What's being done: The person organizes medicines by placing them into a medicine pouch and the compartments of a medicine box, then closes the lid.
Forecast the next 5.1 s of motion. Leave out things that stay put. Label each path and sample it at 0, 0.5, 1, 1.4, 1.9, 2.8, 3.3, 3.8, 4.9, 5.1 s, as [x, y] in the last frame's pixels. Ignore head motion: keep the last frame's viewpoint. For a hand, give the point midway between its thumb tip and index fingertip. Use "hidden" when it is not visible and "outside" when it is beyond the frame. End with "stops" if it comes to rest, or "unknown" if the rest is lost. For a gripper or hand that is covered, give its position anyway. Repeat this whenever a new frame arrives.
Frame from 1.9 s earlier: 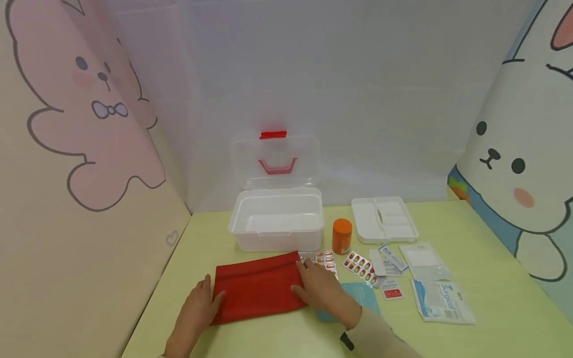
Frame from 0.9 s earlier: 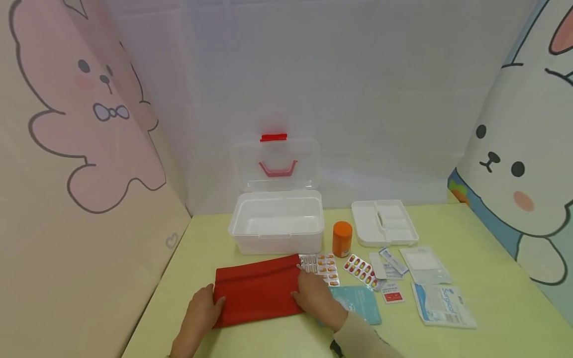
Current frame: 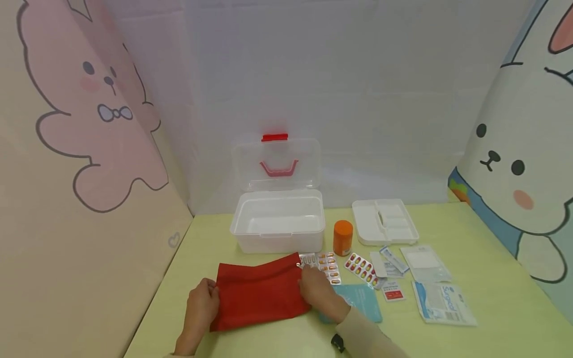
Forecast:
red zipper pouch: [260, 293] [264, 286] [266, 278] [269, 271] [281, 257] [316, 231] [327, 224] [330, 223] [347, 225] [347, 224]
left hand: [215, 289] [217, 282] [217, 275] [219, 269] [231, 259] [263, 237] [277, 232] [283, 233] [337, 219] [342, 215]
right hand: [301, 281] [305, 271] [308, 259] [313, 254] [327, 240] [366, 216] [377, 209] [372, 208] [357, 218] [356, 218]

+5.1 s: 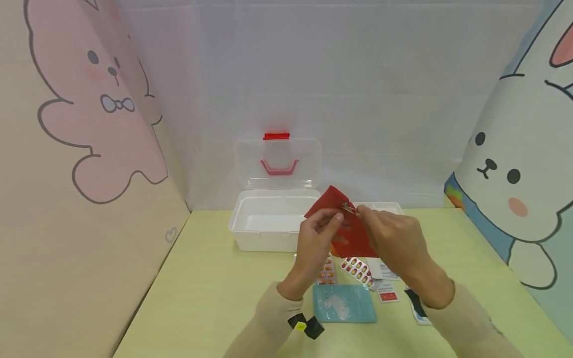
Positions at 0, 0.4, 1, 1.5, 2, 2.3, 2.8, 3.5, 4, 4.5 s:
red zipper pouch: [349, 225] [348, 227] [349, 227] [350, 229] [350, 233] [347, 239] [345, 240] [344, 229] [346, 224] [347, 221]
left hand: [343, 215] [344, 214] [344, 213] [343, 215] [346, 217] [345, 218] [344, 218] [335, 219] [328, 218] [320, 219]
right hand: [357, 219] [355, 223] [354, 225] [356, 223] [357, 223] [355, 222] [355, 219] [362, 217] [371, 212] [383, 209]

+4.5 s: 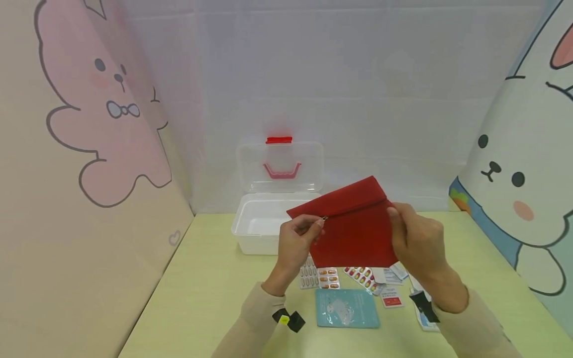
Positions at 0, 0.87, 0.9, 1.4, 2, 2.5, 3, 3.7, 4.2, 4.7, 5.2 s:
red zipper pouch: [349, 225] [351, 221] [351, 221] [355, 220] [357, 221] [357, 220] [355, 234] [350, 270] [349, 280] [346, 268] [343, 242]
left hand: [322, 223] [302, 222] [301, 222] [292, 222] [293, 222] [285, 220] [292, 223] [322, 259] [327, 273] [328, 265] [325, 252]
right hand: [385, 212] [399, 209] [400, 208] [407, 207] [408, 206] [413, 209] [395, 214] [369, 231] [365, 236] [364, 225] [382, 209]

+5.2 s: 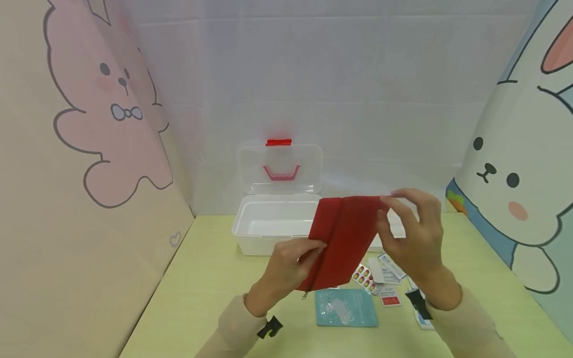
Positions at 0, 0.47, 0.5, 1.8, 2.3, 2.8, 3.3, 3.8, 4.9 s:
red zipper pouch: [342, 241] [333, 227] [333, 227] [327, 251] [327, 253] [325, 250] [322, 249] [317, 246] [313, 255]
left hand: [324, 251] [319, 241] [319, 241] [327, 247] [310, 244] [294, 244] [284, 242] [275, 241] [271, 244]
right hand: [380, 208] [344, 231] [341, 232] [327, 249] [336, 245] [349, 249] [351, 252] [349, 254] [343, 256]

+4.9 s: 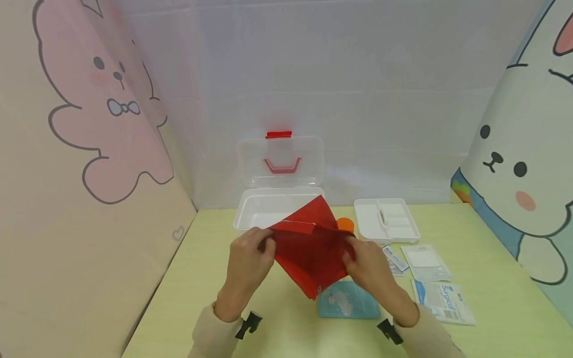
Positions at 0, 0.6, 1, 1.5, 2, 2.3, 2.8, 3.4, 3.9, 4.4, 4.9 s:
red zipper pouch: [313, 248] [312, 254] [311, 254] [311, 250] [307, 254] [301, 258] [288, 262] [274, 269] [271, 273] stops
left hand: [271, 237] [276, 241] [277, 244] [279, 240] [275, 243] [271, 244] [258, 246] [243, 253] [242, 257] [245, 257] [247, 257]
right hand: [344, 248] [337, 247] [334, 246] [335, 245] [331, 249] [321, 255] [322, 255] [337, 270] [337, 291] [339, 292] [344, 293]

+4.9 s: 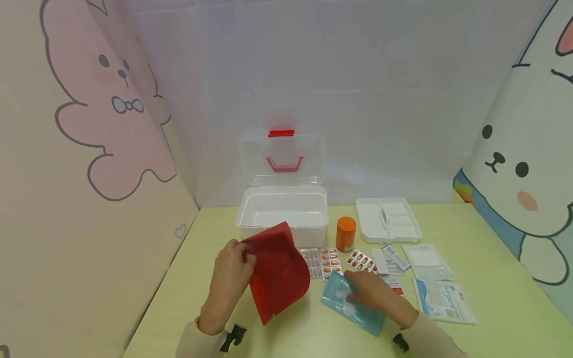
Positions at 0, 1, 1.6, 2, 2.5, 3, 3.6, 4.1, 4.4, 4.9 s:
red zipper pouch: [277, 271] [288, 261] [297, 258] [304, 260] [314, 271] [317, 276] [313, 274] [304, 271] [296, 270] [282, 269]
teal flat packet: [355, 303] [359, 270] [335, 265] [334, 259] [328, 262] [327, 266] [320, 265] [308, 265] [300, 265] [284, 264]
left hand: [250, 254] [259, 243] [280, 237] [291, 238] [306, 244] [314, 249] [301, 247] [293, 245] [284, 244] [269, 244]
right hand: [345, 291] [356, 255] [333, 249] [336, 244] [331, 244] [326, 250] [324, 253] [323, 250] [331, 246] [352, 244]

